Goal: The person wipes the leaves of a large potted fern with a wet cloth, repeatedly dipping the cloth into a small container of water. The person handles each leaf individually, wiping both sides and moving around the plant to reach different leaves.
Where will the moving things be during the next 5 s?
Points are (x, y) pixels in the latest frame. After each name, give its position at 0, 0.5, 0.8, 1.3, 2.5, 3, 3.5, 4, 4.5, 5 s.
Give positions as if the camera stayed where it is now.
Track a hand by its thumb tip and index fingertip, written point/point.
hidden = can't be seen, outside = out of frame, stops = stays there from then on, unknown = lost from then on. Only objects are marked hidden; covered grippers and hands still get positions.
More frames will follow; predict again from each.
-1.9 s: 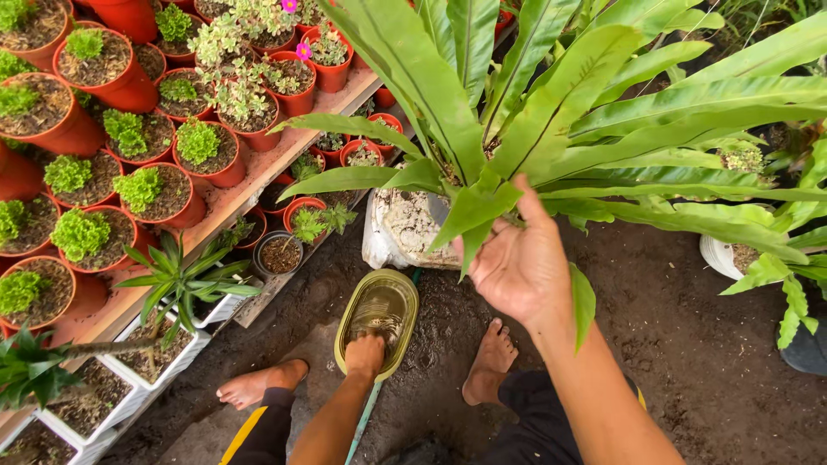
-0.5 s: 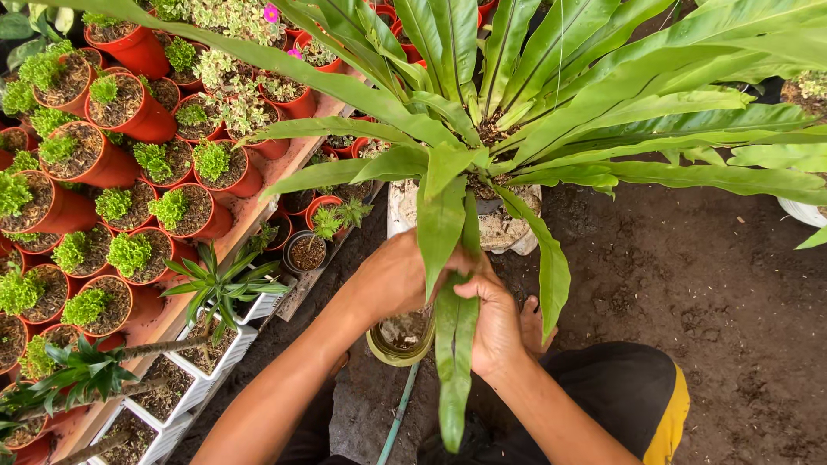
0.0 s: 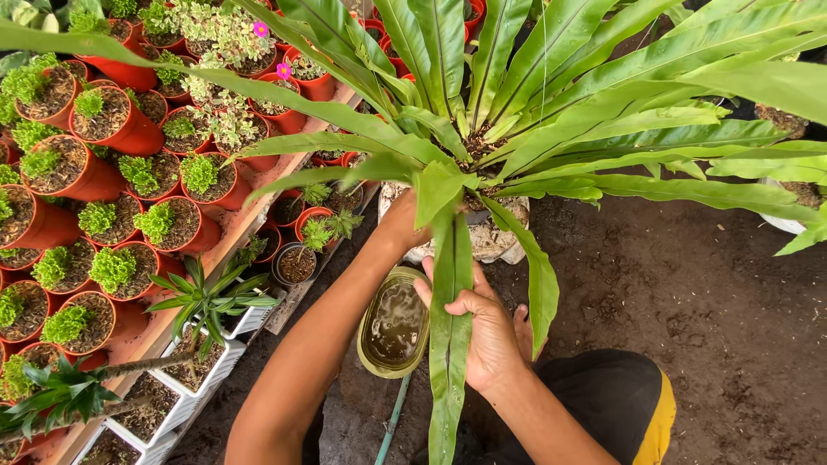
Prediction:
small tan wet cloth: hidden (460, 205) hidden hidden (468, 266) (471, 296) (427, 302) (396, 306) (372, 309) (460, 317)
left hand: (454, 217)/(466, 205) (451, 212)/(460, 205) (448, 212)/(454, 189) (454, 219)/(461, 198) (452, 274)/(469, 265) (448, 303)/(467, 280) (456, 419)/(476, 385) (389, 333)/(387, 328) (365, 303)/(370, 303) (420, 344)/(448, 316)
right hand: (451, 308)/(452, 248) (453, 306)/(452, 244) (458, 305)/(456, 239) (460, 306)/(456, 241) (500, 282)/(462, 262) (498, 314)/(455, 290) (477, 320)/(457, 270) (444, 326)/(449, 260) (448, 323)/(450, 255) (478, 317)/(440, 280)

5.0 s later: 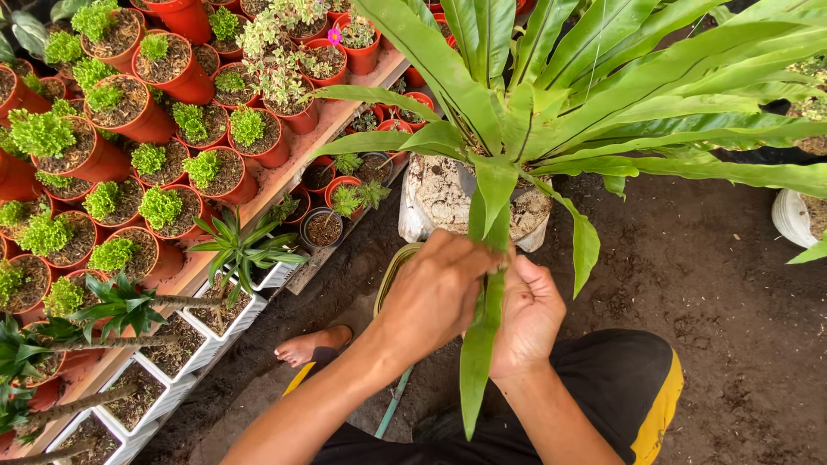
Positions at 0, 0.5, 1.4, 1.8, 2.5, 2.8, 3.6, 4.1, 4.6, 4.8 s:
small tan wet cloth: (505, 257) (498, 213) (491, 169) (497, 199) (522, 327) (535, 350) (528, 418) (434, 324) (398, 289) (420, 240)
left hand: (466, 279)/(494, 255) (461, 294)/(494, 274) (483, 182)/(491, 177) (495, 216)/(501, 207) (489, 348)/(515, 325) (491, 387)/(531, 354) (487, 424)/(507, 412) (415, 308)/(414, 304) (397, 286)/(401, 280) (409, 256)/(412, 241)
right hand: (519, 261)/(485, 227) (514, 261)/(487, 227) (482, 291)/(491, 234) (503, 282)/(499, 229) (553, 272)/(492, 237) (554, 283)/(504, 244) (517, 254)/(527, 193) (496, 300)/(504, 228) stops

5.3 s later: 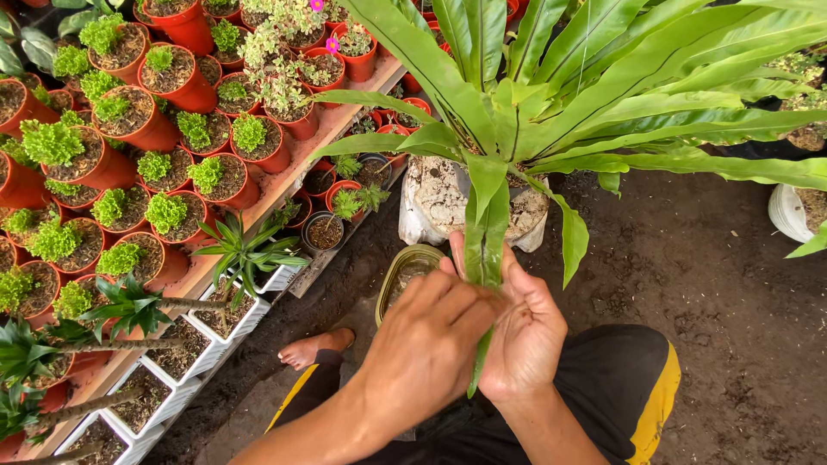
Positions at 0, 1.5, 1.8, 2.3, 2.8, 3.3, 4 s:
small tan wet cloth: (501, 298) hidden hidden (498, 264) (503, 250) (500, 219) (488, 170)
left hand: (472, 345)/(499, 302) (475, 179)/(481, 180) (480, 192)/(484, 184) (458, 283)/(489, 264) (467, 276)/(493, 252) (477, 226)/(501, 224) (477, 174)/(493, 173)
right hand: (515, 268)/(480, 224) (483, 319)/(489, 262) (485, 315)/(488, 255) (485, 320)/(489, 262) (488, 324)/(496, 268) stops

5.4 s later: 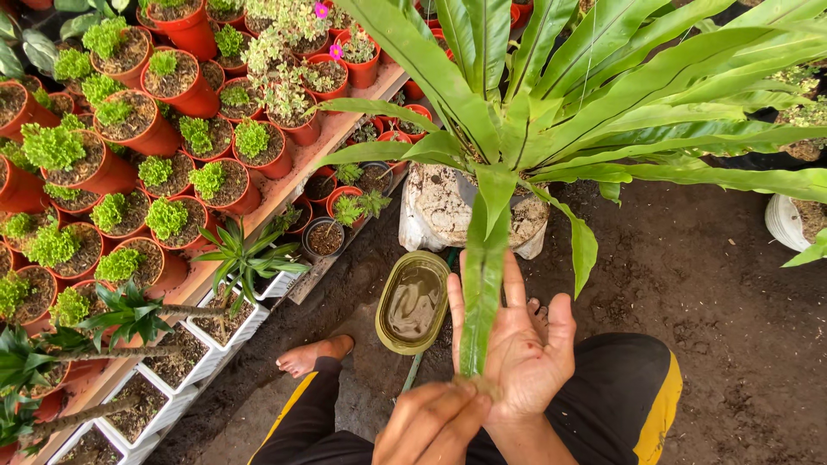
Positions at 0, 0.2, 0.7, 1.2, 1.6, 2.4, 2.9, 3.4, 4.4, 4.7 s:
small tan wet cloth: (481, 387) (455, 434) (409, 329) (407, 295) (408, 305) (426, 277) (440, 254) (502, 142) (513, 142) (537, 133)
left hand: (477, 419)/(482, 399) (437, 440)/(441, 417) (408, 335)/(408, 327) (410, 300)/(412, 296) (411, 302)/(414, 299) (410, 317)/(412, 314) (431, 258)/(432, 248) (503, 156)/(485, 142) (521, 154)/(512, 136) (535, 151)/(538, 131)
right hand: (569, 296)/(495, 242) (537, 283)/(493, 251) (511, 234)/(534, 214) (559, 164)/(562, 155) (569, 195)/(530, 190) (499, 145)/(506, 137) (514, 120)/(518, 118) (538, 125)/(539, 111) (547, 127)/(533, 140) (559, 123)/(547, 156)

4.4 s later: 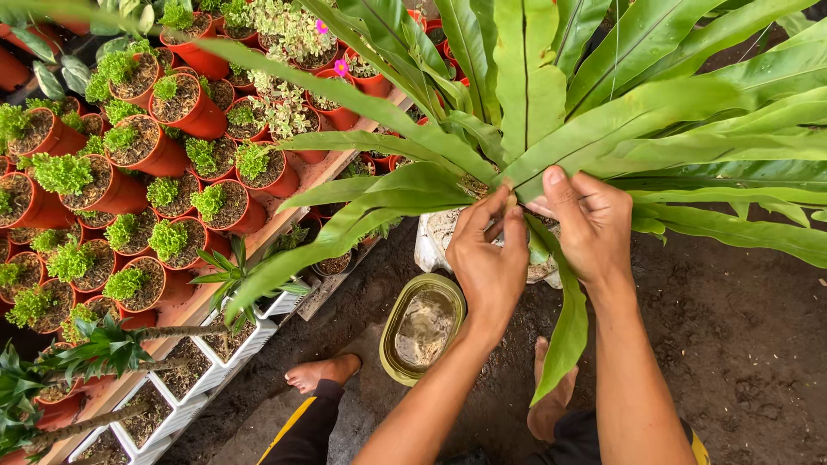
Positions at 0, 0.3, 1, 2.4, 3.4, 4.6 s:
small tan wet cloth: (508, 192) (533, 188) (516, 194) hidden (533, 285) (575, 446)
left hand: (517, 209)/(507, 184) (530, 210)/(533, 186) (532, 210)/(517, 188) (581, 322)/(585, 296) (539, 309)/(489, 263) (552, 441)/(527, 388)
right hand: (552, 175)/(536, 188) (568, 172)/(554, 210) (568, 191)/(561, 178) (662, 325)/(622, 257) (751, 398)/(661, 297) (757, 393)/(638, 314)

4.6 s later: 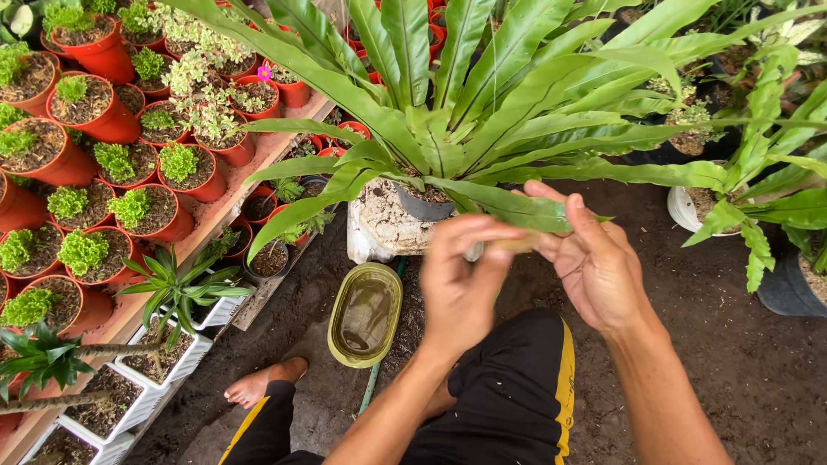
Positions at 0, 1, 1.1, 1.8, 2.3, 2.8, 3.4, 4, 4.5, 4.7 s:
small tan wet cloth: (512, 243) (349, 310) (351, 312) (449, 197) (406, 184) (406, 173) (413, 167) (413, 161) (418, 162) hidden
left hand: (500, 248)/(483, 219) (359, 319)/(360, 306) (357, 321)/(359, 309) (440, 201)/(435, 168) (416, 178)/(387, 168) (420, 173)/(409, 170) (426, 167)/(405, 153) (422, 171)/(406, 157) (429, 159)/(413, 145) (432, 163)/(421, 151)
right hand: (583, 196)/(531, 190) (424, 202)/(431, 149) (412, 191)/(416, 141) (410, 141)/(416, 151) (410, 135)/(424, 146) (419, 152)/(421, 145) (425, 149)/(433, 160) (441, 120)/(453, 153) (440, 131)/(445, 150) (443, 121)/(440, 146)

